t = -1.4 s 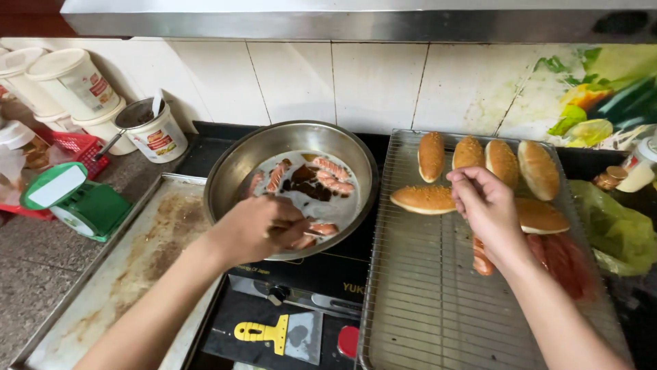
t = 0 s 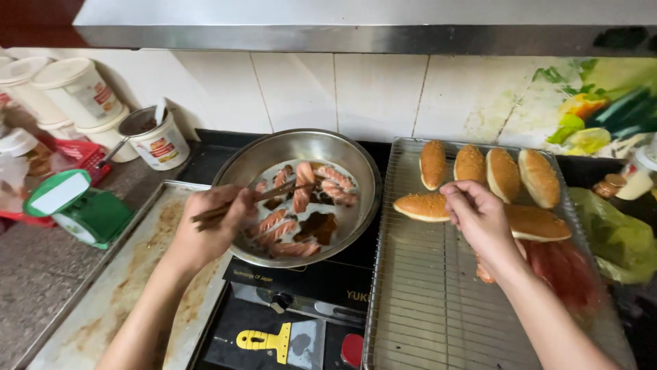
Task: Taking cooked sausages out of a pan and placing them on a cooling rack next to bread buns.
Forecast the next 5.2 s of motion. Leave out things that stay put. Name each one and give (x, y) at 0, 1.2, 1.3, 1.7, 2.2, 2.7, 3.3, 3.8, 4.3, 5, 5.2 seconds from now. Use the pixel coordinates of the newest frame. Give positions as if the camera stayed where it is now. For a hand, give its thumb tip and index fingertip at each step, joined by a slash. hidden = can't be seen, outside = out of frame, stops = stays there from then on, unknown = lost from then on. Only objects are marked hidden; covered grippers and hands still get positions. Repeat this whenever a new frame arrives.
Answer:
wooden chopsticks: (251, 199) (205, 234) (204, 233) (201, 230) (198, 230) (199, 230) (199, 232) (203, 229) (210, 224) (205, 229) (203, 232)
scored pink sausage: (303, 186) (246, 200) (243, 198) (239, 196) (235, 198) (237, 200) (239, 202) (242, 198) (235, 199) (240, 199) (226, 206)
left hand: (251, 195)/(255, 210) (183, 237)/(202, 236) (180, 235)/(199, 233) (177, 231)/(197, 232) (175, 230)/(195, 231) (177, 232)/(195, 232) (182, 233)/(200, 233) (183, 229)/(202, 231) (196, 227)/(207, 232) (185, 231)/(204, 234) (190, 234)/(202, 238)
right hand: (450, 190)/(443, 189) (416, 192)/(409, 191) (417, 192)/(409, 191) (413, 192)/(406, 193) (409, 188)/(403, 191) (407, 189)/(402, 188) (406, 189)/(402, 190) (409, 191)/(403, 193) (415, 192)/(410, 194) stops

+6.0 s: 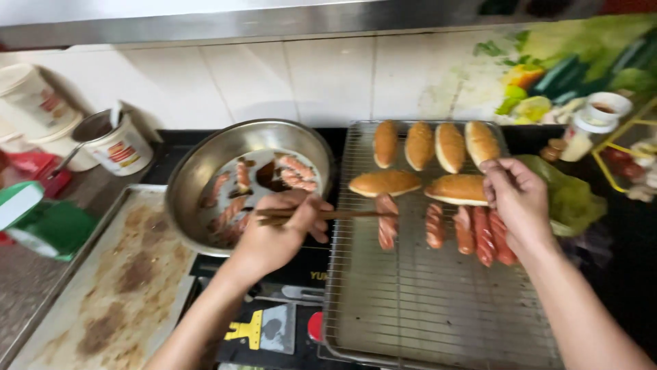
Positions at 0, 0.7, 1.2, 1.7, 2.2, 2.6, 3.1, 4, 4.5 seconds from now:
wooden chopsticks: (326, 215) (379, 214) (386, 215) (334, 186) (205, 209) (222, 197) (208, 195) (159, 236) (157, 235)
scored pink sausage: (386, 221) (422, 225) (429, 223) (426, 226) (426, 226) (426, 226) (426, 226) hidden hidden
scored pink sausage: (237, 228) (237, 228) (237, 228) (237, 228) (237, 228) (237, 228) (232, 211) (206, 201) (202, 200)
left hand: (312, 205)/(325, 211) (368, 195)/(377, 209) (381, 201)/(388, 213) (334, 177)/(342, 188) (215, 209)/(211, 214) (228, 194)/(219, 205) (205, 189)/(201, 199) (140, 237)/(159, 237) (130, 238)/(154, 238)
right hand: (489, 169)/(484, 169) (527, 193)/(516, 192) (519, 190)/(508, 191) (484, 180)/(475, 179) (410, 166)/(403, 167) (404, 172)/(399, 173) (399, 174)/(392, 173) (367, 174)/(359, 177) (371, 175)/(363, 178)

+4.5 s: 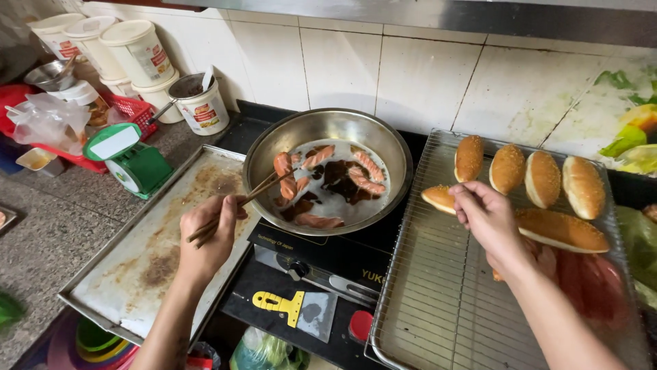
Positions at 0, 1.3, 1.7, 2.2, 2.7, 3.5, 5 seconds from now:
wooden chopsticks: (247, 199) (246, 198) (245, 198) (245, 198) (243, 196) (245, 190) (332, 208)
scored pink sausage: (285, 176) (285, 172) (282, 174) (280, 174) (278, 172) (268, 172) (402, 185)
left hand: (227, 196)/(244, 201) (229, 194)/(245, 200) (225, 194)/(242, 199) (228, 195)/(242, 199) (226, 191)/(242, 196) (232, 194)/(240, 201) (335, 190)/(345, 211)
right hand: (459, 190)/(449, 191) (456, 189)/(447, 191) (454, 188)/(446, 189) (453, 188)/(444, 189) (452, 189)/(442, 190) (452, 189)/(442, 190) (547, 205)/(538, 202)

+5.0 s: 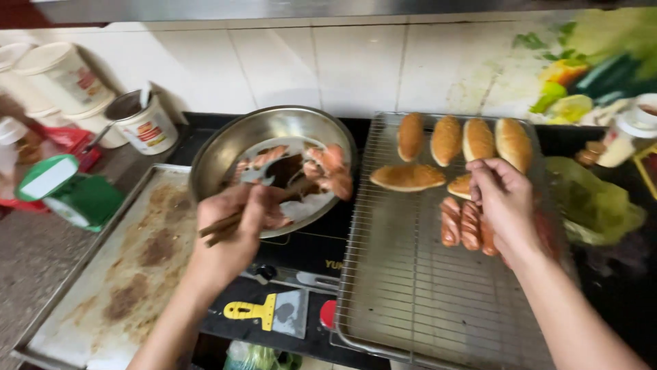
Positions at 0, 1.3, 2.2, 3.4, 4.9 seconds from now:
wooden chopsticks: (265, 207) (316, 166) (242, 192) (204, 178) (179, 203)
scored pink sausage: (337, 172) (430, 223) stops
scored pink sausage: (277, 220) (277, 220) (277, 220) (261, 172) (224, 173)
left hand: (264, 189)/(280, 208) (315, 158)/(326, 169) (246, 191)/(251, 197) (196, 170)/(199, 185) (160, 204)/(177, 204)
right hand: (476, 168)/(468, 167) (479, 175)/(471, 176) (418, 168)/(412, 166) (416, 165)/(409, 166) (403, 167)/(396, 167)

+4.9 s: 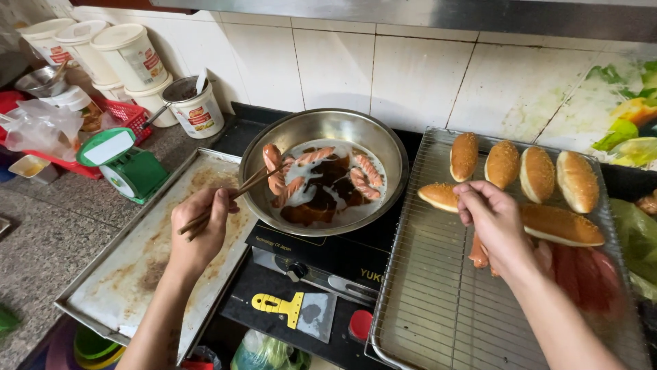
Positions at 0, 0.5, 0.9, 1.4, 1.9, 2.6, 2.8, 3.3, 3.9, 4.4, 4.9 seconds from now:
wooden chopsticks: (236, 193) (235, 194) (234, 197) (233, 198) (234, 197) (242, 184) (242, 184) (240, 188) (246, 188) (415, 220) (429, 220)
scored pink sausage: (274, 170) (272, 170) (271, 172) (270, 173) (269, 174) (263, 166) (270, 163) (268, 164) (273, 161) (453, 241) (467, 242)
left hand: (220, 191)/(234, 194) (217, 191)/(232, 195) (217, 193)/(232, 197) (216, 195)/(231, 198) (218, 194)/(232, 198) (231, 185)/(237, 193) (231, 185)/(241, 190) (223, 187)/(236, 195) (233, 186)/(245, 193) (407, 207)/(415, 217) (438, 206)/(430, 220)
right hand: (463, 189)/(455, 189) (462, 189)/(453, 189) (462, 187)/(453, 187) (460, 187)/(450, 187) (460, 188)/(450, 188) (463, 186)/(453, 187) (462, 187)/(453, 188) (462, 190)/(453, 189) (481, 189)/(474, 188) (578, 214)/(566, 212) (582, 224)/(570, 222)

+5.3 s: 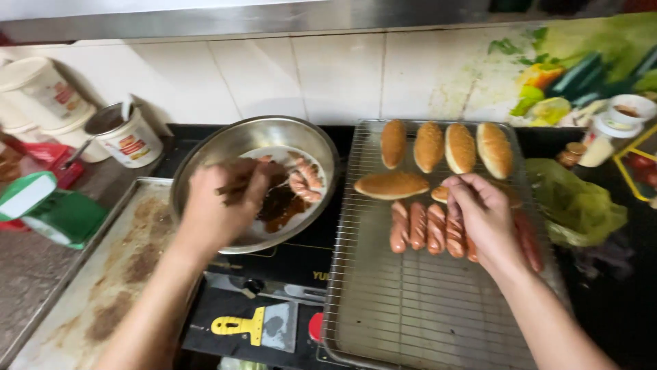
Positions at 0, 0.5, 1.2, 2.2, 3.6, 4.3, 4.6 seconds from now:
wooden chopsticks: (251, 183) (203, 191) (206, 182) (167, 229) (165, 231) (162, 228) (162, 226)
scored pink sausage: (233, 208) (233, 208) (228, 202) (196, 187) (189, 189) (186, 186) (186, 184)
left hand: (271, 172)/(271, 178) (205, 184)/(200, 192) (199, 171)/(202, 185) (150, 231)/(172, 228) (150, 234)/(169, 230) (146, 230)/(167, 227) (146, 229)/(166, 224)
right hand: (453, 182)/(445, 183) (403, 180)/(394, 182) (410, 184)/(400, 186) (375, 185)/(367, 186) (376, 181)/(370, 182) (371, 181)/(364, 182) (371, 178)/(364, 180)

